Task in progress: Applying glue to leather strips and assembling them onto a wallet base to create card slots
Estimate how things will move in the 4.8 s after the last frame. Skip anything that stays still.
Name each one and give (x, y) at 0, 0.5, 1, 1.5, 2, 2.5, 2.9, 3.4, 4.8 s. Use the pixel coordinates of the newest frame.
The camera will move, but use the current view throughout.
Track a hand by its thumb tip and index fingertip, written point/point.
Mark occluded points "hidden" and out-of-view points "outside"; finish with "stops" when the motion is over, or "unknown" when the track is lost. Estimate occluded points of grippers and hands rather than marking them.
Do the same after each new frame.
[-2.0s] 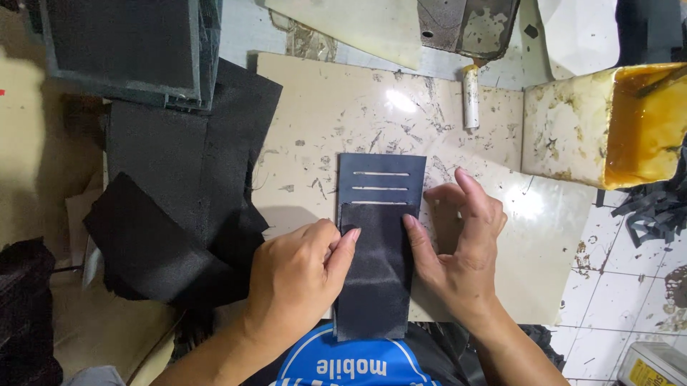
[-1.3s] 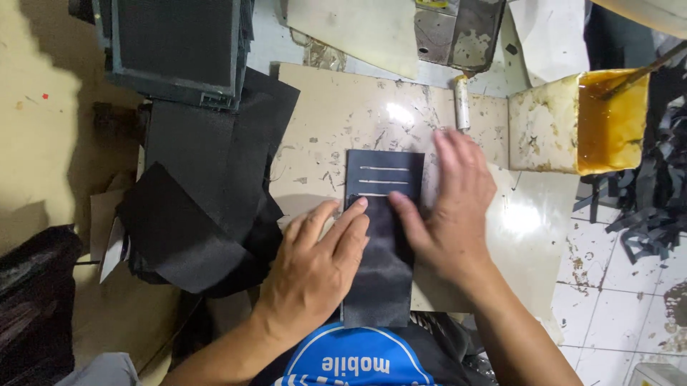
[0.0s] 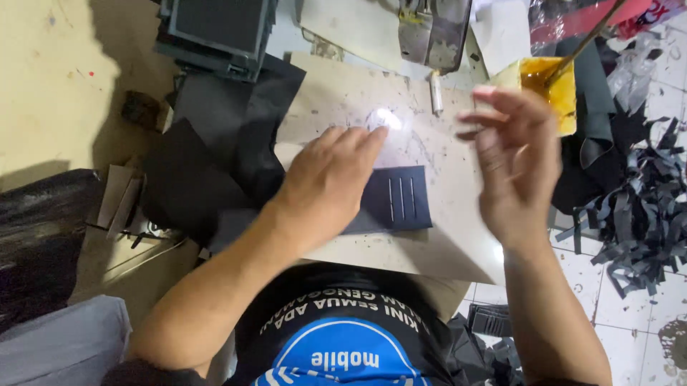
black slotted wallet panel with fabric lining: (335, 204) (350, 197) (343, 199) (344, 200) (342, 199) (341, 194) stops
small white glue applicator stick: (436, 92) (436, 92) (432, 96) (527, 94) (523, 98) (525, 163) (409, 161) (408, 215) (401, 199)
left hand: (349, 166)/(383, 127) (379, 244)/(346, 165) (376, 245)/(358, 187) (375, 245)/(364, 201) (378, 247)/(363, 204) (389, 264)/(370, 212) (390, 264)/(369, 210) (390, 260)/(367, 210) (390, 266)/(369, 211)
right hand: (482, 130)/(494, 100) (423, 194)/(430, 153) (427, 123)/(432, 104) (548, 89)/(552, 71) (545, 88)/(547, 67) (540, 152)/(550, 129) (415, 158)/(408, 146) (417, 214)/(407, 204) (409, 200)/(397, 195)

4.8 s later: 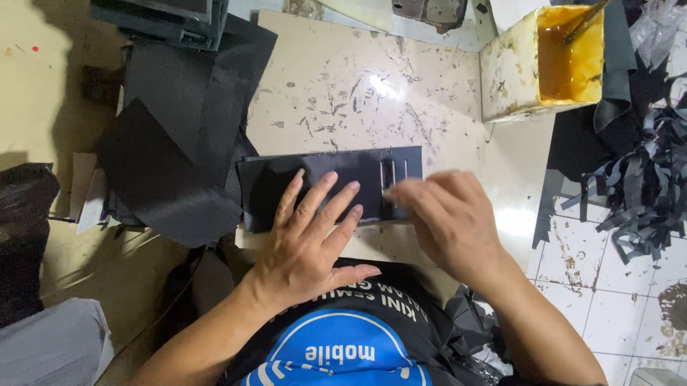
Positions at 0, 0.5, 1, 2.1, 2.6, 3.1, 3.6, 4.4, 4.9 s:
black slotted wallet panel with fabric lining: (331, 190) (336, 190) (366, 204) (369, 194) (368, 191) (374, 198) (376, 196) (377, 188) (375, 188)
small white glue applicator stick: (397, 193) (425, 219) (549, 72) (417, 142) (415, 200) (391, 153) (366, 178) (470, 69) (464, 81)
left hand: (384, 272)/(360, 211) (362, 197)/(357, 138) (347, 176)/(349, 164) (366, 287)/(366, 239) (367, 278)/(363, 234) (366, 286)/(360, 253) (365, 278)/(362, 257) (369, 219)/(367, 212) (354, 180)/(346, 194)
right hand: (405, 198)/(392, 193) (440, 229)/(422, 224) (575, 67)/(583, 50) (425, 140)/(425, 125) (422, 204)/(414, 186) (397, 156)/(391, 146) (362, 176)/(357, 170) (451, 116)/(459, 81) (412, 187)/(442, 142)

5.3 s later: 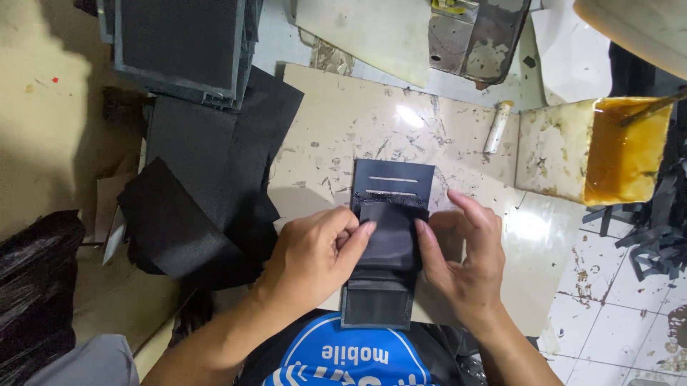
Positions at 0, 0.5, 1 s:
left hand: (369, 228)/(347, 243) (368, 215)/(347, 232) (366, 213)/(345, 231)
right hand: (422, 225)/(454, 196) (418, 213)/(445, 183) (417, 213)/(453, 176)

